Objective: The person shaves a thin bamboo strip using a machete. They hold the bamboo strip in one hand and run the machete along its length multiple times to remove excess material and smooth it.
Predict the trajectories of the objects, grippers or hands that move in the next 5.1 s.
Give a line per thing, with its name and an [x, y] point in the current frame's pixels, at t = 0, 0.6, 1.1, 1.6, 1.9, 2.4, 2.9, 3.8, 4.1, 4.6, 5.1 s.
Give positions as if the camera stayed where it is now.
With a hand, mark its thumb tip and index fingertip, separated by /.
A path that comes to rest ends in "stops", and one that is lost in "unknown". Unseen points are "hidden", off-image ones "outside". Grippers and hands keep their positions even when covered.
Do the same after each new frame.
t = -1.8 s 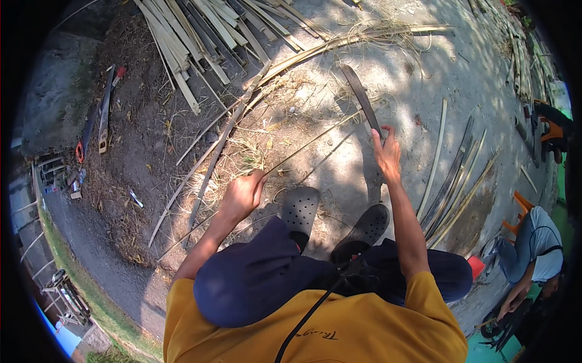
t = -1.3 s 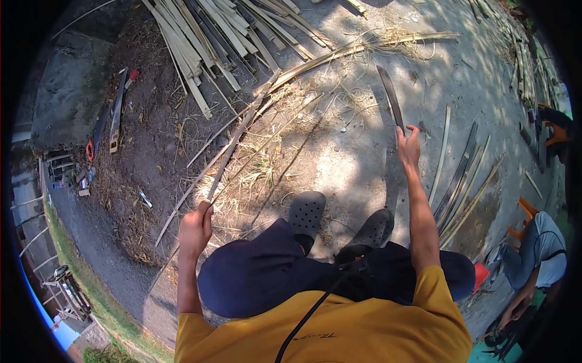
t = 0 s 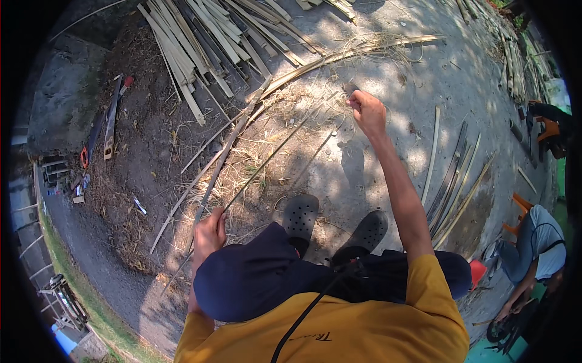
machete with wooden handle: [364, 109] [372, 129] stops
thin bamboo strip: [248, 183] [271, 156] [288, 154] [249, 161] [278, 128] [333, 90] [341, 90] [346, 99] [345, 96] [344, 86] [345, 65]
left hand: [220, 213]/[220, 210] [254, 182]/[261, 196] [273, 171]/[276, 184] [242, 169]/[244, 177] [274, 128]/[270, 136] [236, 94]/[227, 81] [234, 84]/[222, 89] [225, 94]/[212, 97] [223, 93]/[214, 91] [212, 89]/[197, 88] [217, 80]/[192, 77]
right hand: [348, 99]/[354, 99] [305, 136]/[297, 119] [310, 128]/[305, 134] [388, 119]/[396, 97] [382, 103]/[374, 77] [428, 116]/[431, 116] [435, 123]/[436, 124] [448, 127]/[453, 126] [449, 129]/[457, 129] [455, 130]/[459, 118] [455, 126]/[461, 114]

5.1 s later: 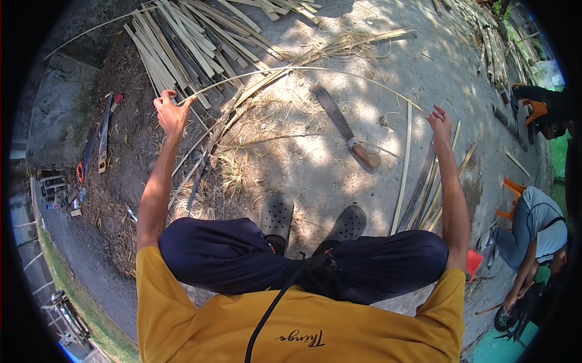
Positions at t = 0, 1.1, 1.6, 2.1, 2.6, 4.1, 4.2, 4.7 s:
thin bamboo strip: [306, 68] [310, 78] [311, 86] [311, 72] [313, 63] [286, 148] [283, 163] [275, 184]
left hand: [194, 94]/[172, 92] [200, 93]/[182, 94] [201, 92]/[182, 91] [202, 85]/[173, 86] [210, 87]/[178, 82] [264, 139]/[267, 123] [304, 157]/[303, 149] [285, 167]/[290, 173]
right hand: [427, 115]/[433, 102] [429, 119]/[430, 111] [430, 114]/[432, 112] [430, 120]/[442, 111] [430, 122]/[440, 110] [402, 121]/[402, 122] [385, 116]/[386, 117] [343, 145]/[355, 131]

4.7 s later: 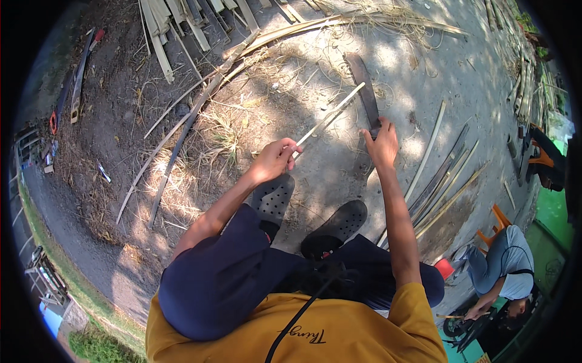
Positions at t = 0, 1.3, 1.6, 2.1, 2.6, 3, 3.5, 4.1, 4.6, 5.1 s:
machete with wooden handle: [371, 109] [433, 74] [396, 96] [358, 121] [363, 131] [380, 141] [322, 169] [315, 162] [317, 159] [319, 155]
thin bamboo strip: [278, 162] [206, 104] [270, 115] [295, 112] [220, 53] [261, 142] [284, 177] [282, 175] [283, 172] [286, 171]
left hand: [294, 143]/[298, 150] [213, 92]/[210, 90] [300, 112]/[280, 104] [314, 115]/[298, 117] [255, 48]/[225, 44] [282, 113]/[288, 121] [303, 151]/[306, 163] [299, 153]/[300, 162] [295, 152]/[297, 154] [298, 152]/[296, 156]
right hand: [364, 129]/[380, 117] [420, 88]/[453, 84] [384, 92]/[414, 90] [363, 114]/[370, 112] [359, 140]/[356, 134] [372, 160]/[384, 146] [329, 177]/[335, 165] [317, 172]/[327, 175] [318, 166]/[329, 170] [320, 163]/[329, 165]

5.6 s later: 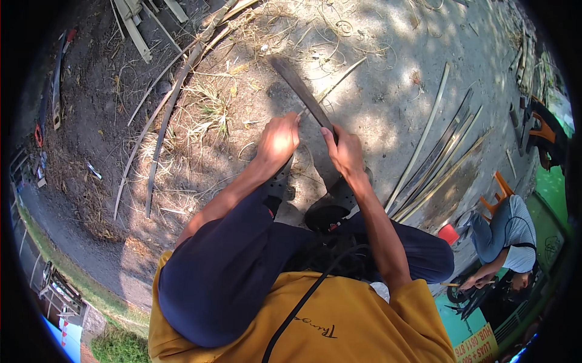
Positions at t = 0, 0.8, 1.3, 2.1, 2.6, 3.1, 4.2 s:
machete with wooden handle: [319, 114] [314, 116] [325, 97] [343, 82] [340, 83] [334, 86] [317, 117]
thin bamboo strip: [282, 136] [283, 138] [278, 136] [278, 136] [275, 136] [275, 137] [268, 142]
right hand: [321, 126]/[331, 129] [321, 124]/[333, 118] [330, 109]/[340, 106] [345, 95]/[355, 96] [343, 98]/[352, 97] [339, 99]/[349, 98] [321, 126]/[333, 122]

